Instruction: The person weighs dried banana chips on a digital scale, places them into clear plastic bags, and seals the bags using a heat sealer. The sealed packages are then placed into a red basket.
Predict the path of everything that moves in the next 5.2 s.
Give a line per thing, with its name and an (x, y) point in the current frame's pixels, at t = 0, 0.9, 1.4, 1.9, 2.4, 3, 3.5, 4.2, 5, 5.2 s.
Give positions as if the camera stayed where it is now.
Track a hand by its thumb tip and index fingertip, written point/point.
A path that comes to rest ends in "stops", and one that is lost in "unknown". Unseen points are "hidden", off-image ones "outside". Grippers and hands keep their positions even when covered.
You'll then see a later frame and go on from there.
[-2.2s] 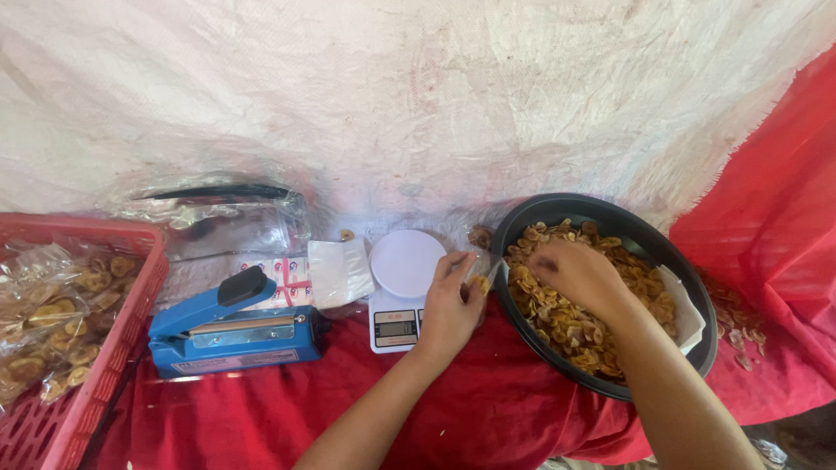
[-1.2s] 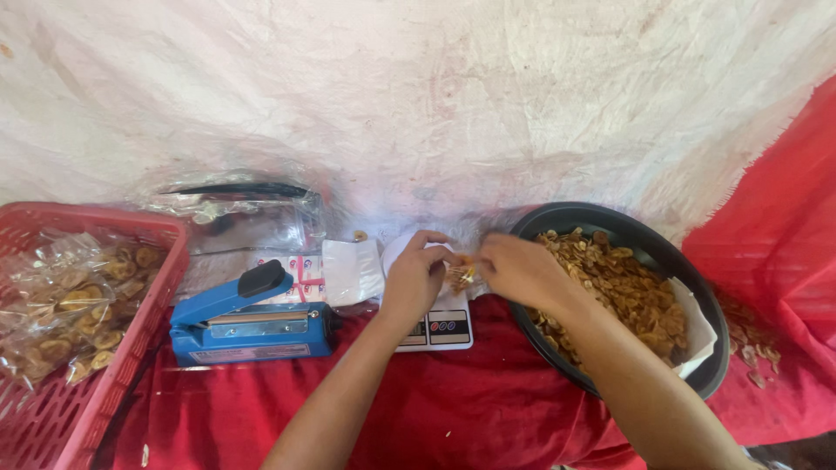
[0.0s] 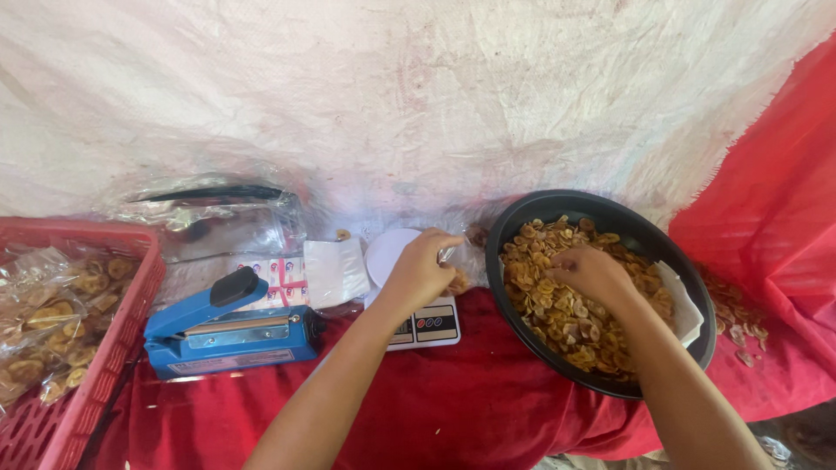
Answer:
small clear plastic bag of banana chips: (456, 273) (455, 280) (452, 282) (463, 281) (417, 255) (413, 264) (416, 261) (434, 268) (457, 284) (456, 281)
left hand: (447, 268)/(461, 239) (445, 281)/(456, 250) (447, 283)/(452, 253) (452, 284)/(463, 255) (418, 260)/(428, 239) (402, 287)/(422, 274) (412, 285)/(426, 269) (421, 258)/(433, 238) (454, 277)/(460, 254) (448, 269)/(456, 248)
right hand: (552, 276)/(556, 268) (548, 244)/(551, 241) (575, 266)/(570, 258) (484, 252)/(471, 236) (543, 255)/(535, 244) (547, 260)/(541, 251) (570, 254)/(558, 249) (547, 265)/(556, 267) (526, 259)/(521, 250) (527, 268)/(524, 262)

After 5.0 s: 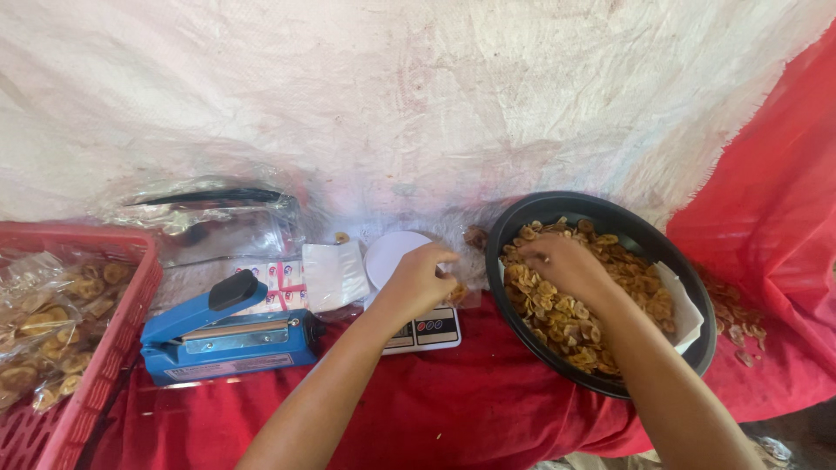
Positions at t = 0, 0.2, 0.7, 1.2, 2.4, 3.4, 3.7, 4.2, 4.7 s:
small clear plastic bag of banana chips: (455, 286) (454, 283) (456, 284) (453, 285) (449, 289) (406, 262) stops
left hand: (451, 279)/(457, 256) (445, 271)/(453, 250) (449, 274)/(454, 254) (448, 274)/(452, 254) (445, 274)/(450, 253) (407, 279)/(415, 265) (401, 278)/(407, 260) (407, 283)/(414, 264) (406, 283)/(412, 264)
right hand: (523, 260)/(518, 251) (524, 269)/(521, 263) (536, 256)/(536, 250) (534, 245)/(537, 242) (511, 251)/(520, 248) (523, 248)/(523, 241) (556, 240)/(556, 223) (552, 248)/(542, 245) (539, 254)/(535, 247)

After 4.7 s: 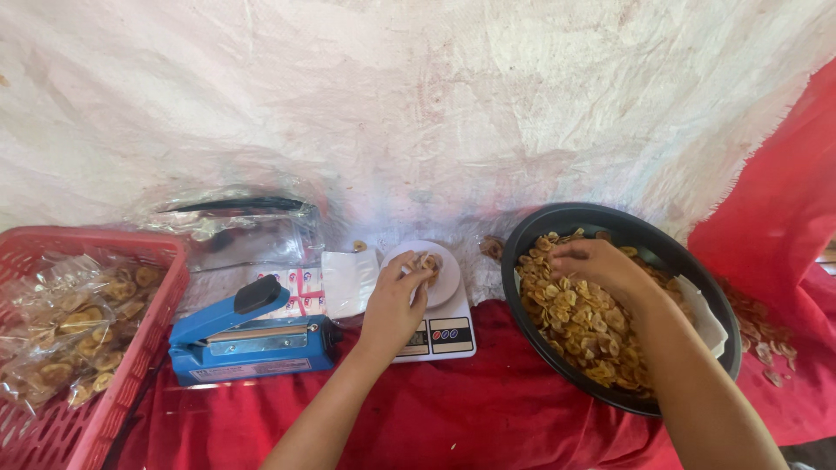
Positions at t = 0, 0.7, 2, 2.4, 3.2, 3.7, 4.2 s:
left hand: (422, 290)/(429, 272) (421, 290)/(428, 272) (406, 280)/(412, 271) (402, 278)/(412, 267) (398, 286)/(409, 277) stops
right hand: (555, 264)/(551, 257) (562, 256)/(554, 253) (561, 261)/(551, 256) (553, 286)/(554, 283) (515, 261)/(509, 253) (553, 304)/(544, 287) (564, 283)/(557, 275)

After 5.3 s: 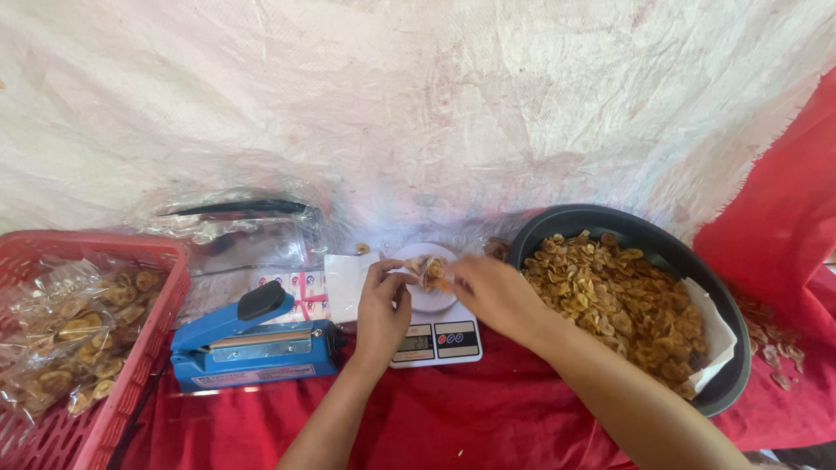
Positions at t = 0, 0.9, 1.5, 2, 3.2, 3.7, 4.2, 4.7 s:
left hand: (403, 291)/(414, 281) (414, 307)/(432, 286) (408, 304)/(424, 282) (400, 301)/(413, 278) (405, 307)/(421, 287) stops
right hand: (456, 290)/(448, 282) (520, 283)/(507, 280) (546, 291)/(544, 287) (555, 294)/(558, 288) (576, 294)/(575, 292) (572, 321)/(570, 310) (519, 301)/(517, 296) (451, 284)/(448, 276)

